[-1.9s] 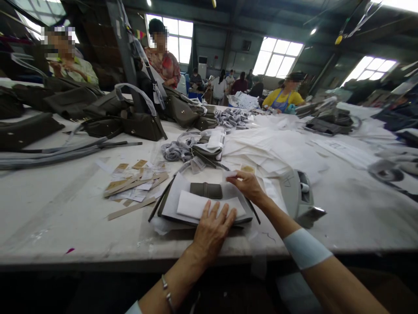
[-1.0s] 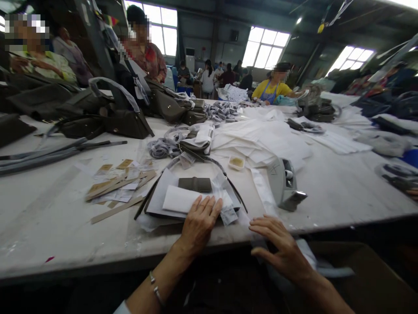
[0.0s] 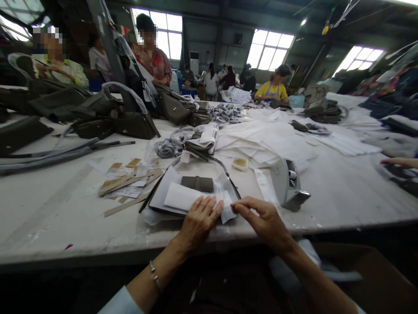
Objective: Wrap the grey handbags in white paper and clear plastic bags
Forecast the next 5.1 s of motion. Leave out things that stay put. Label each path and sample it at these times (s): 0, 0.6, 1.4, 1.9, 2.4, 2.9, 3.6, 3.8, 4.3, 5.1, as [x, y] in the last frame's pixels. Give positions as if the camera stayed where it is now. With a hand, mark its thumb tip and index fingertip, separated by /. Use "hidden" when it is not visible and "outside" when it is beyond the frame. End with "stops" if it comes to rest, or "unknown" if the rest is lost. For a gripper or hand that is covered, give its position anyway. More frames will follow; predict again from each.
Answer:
white paper strip: [225, 206] [224, 199] [223, 194] [225, 206] [223, 201] [224, 204] [226, 233] [225, 244] [225, 228] [220, 190]
left hand: [215, 216]/[222, 204] [215, 214]/[222, 203] [213, 214]/[220, 203] [215, 217]/[222, 208] [220, 215]/[224, 209] [220, 215]/[224, 210] [220, 215]/[224, 210] [220, 215]/[224, 210] [220, 213]/[224, 209] [219, 207]/[221, 203]
right hand: [230, 213]/[226, 214] [226, 187]/[219, 179] [230, 213]/[224, 213] [232, 219]/[224, 216] [226, 216]/[222, 216] [231, 245]/[221, 239] [235, 239]/[225, 233] [234, 241]/[225, 241] [232, 239]/[228, 243] [218, 188]/[220, 193]

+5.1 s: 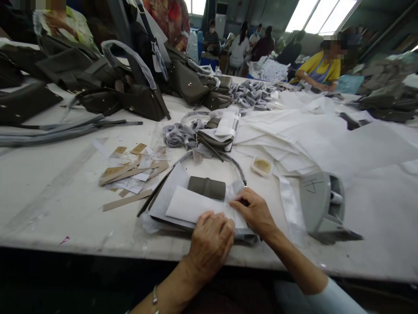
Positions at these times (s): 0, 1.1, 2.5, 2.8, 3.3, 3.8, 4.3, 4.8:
piece of clear tape: hidden hidden [349, 220] [355, 243] [318, 239] [228, 200] stops
left hand: [231, 230]/[235, 224] [244, 241]/[238, 220] [236, 232]/[238, 219] [237, 233]/[239, 219] [240, 238]/[238, 218] [243, 240]/[238, 218] stops
right hand: [232, 200]/[234, 205] [233, 185]/[233, 176] [361, 217]/[365, 216] [360, 248]/[363, 248] [322, 244]/[322, 248] [231, 200]/[233, 197] [225, 194]/[230, 192] [225, 191]/[229, 187]

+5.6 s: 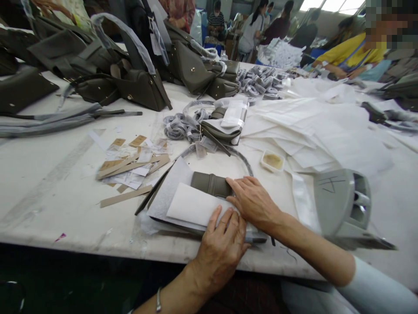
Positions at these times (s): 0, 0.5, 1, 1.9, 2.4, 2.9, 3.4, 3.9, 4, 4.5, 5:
grey handbag with white paper and small pouch: [204, 201] [204, 201] [205, 204] [238, 216] [239, 217] [241, 226] [235, 235] [240, 235] stops
white paper strip: [243, 207] [243, 207] [247, 214] [274, 220] [274, 215] [275, 221] [277, 228] [275, 225] stops
left hand: [250, 241]/[246, 217] [250, 242]/[247, 218] [249, 245]/[248, 222] [286, 267]/[286, 238] [281, 267]/[282, 238] [230, 236]/[232, 217] [208, 235]/[215, 216] [198, 241]/[208, 226] [197, 241]/[208, 227] [193, 236]/[214, 227] [192, 245]/[213, 237]
right hand: [231, 192]/[229, 178] [219, 177]/[223, 173] [216, 177]/[227, 179] [273, 190]/[267, 172] [302, 223]/[284, 187] [254, 234]/[250, 208] [211, 237]/[212, 216] [215, 241]/[212, 222] [215, 241]/[212, 222] [217, 237]/[213, 218] [205, 247]/[213, 225]

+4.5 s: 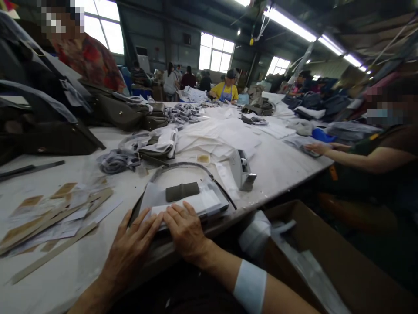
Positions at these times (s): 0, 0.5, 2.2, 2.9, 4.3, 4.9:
grey handbag with white paper and small pouch: [184, 202] [184, 202] [184, 202] [184, 202] [154, 212] [144, 198]
white paper strip: [208, 196] [208, 196] [208, 196] [208, 196] [191, 193] [166, 173]
white paper strip: [227, 180] [227, 180] [226, 179] [226, 180] [220, 177] [188, 204]
right hand: [168, 225]/[162, 214] [161, 239]/[162, 216] [234, 195]/[233, 197] [238, 191]/[237, 190] [221, 192]/[225, 193] [168, 267]/[160, 272]

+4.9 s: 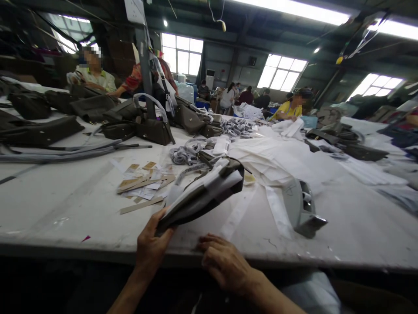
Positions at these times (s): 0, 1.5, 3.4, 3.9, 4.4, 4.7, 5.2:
grey handbag with white paper and small pouch: [204, 192] [212, 200] [216, 210] [222, 208] stops
white paper strip: [219, 177] [237, 195] hidden hidden hidden [249, 208] [249, 208]
white paper strip: [235, 215] [193, 272] [211, 186] [201, 188] [198, 197] [199, 203] [200, 220]
left hand: [172, 222]/[167, 209] [178, 223]/[187, 209] [194, 223]/[203, 214] [195, 222]/[203, 212] [197, 221]/[205, 212] [193, 220]/[201, 210] [196, 220]/[203, 211]
right hand: [209, 265]/[202, 266] [223, 220]/[221, 221] [203, 183]/[209, 181] [196, 175]/[203, 174] [194, 187]/[195, 179] [199, 203]/[198, 205] [209, 230]/[200, 227]

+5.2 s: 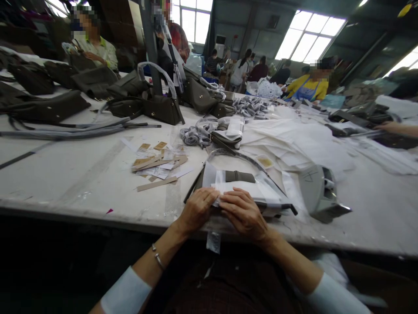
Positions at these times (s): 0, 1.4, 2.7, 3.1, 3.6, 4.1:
white paper strip: [217, 201] [224, 203] [215, 186] [221, 191] [218, 188] [218, 184]
left hand: [213, 201]/[220, 193] [215, 210]/[225, 198] [213, 202]/[214, 183] [222, 206]/[228, 198] [219, 208]/[225, 196] [216, 207]/[225, 197]
right hand: [227, 211]/[219, 208] [232, 207]/[222, 203] [218, 187]/[219, 191] [220, 187]/[221, 191] [217, 185]/[221, 186] [350, 184]/[345, 185]

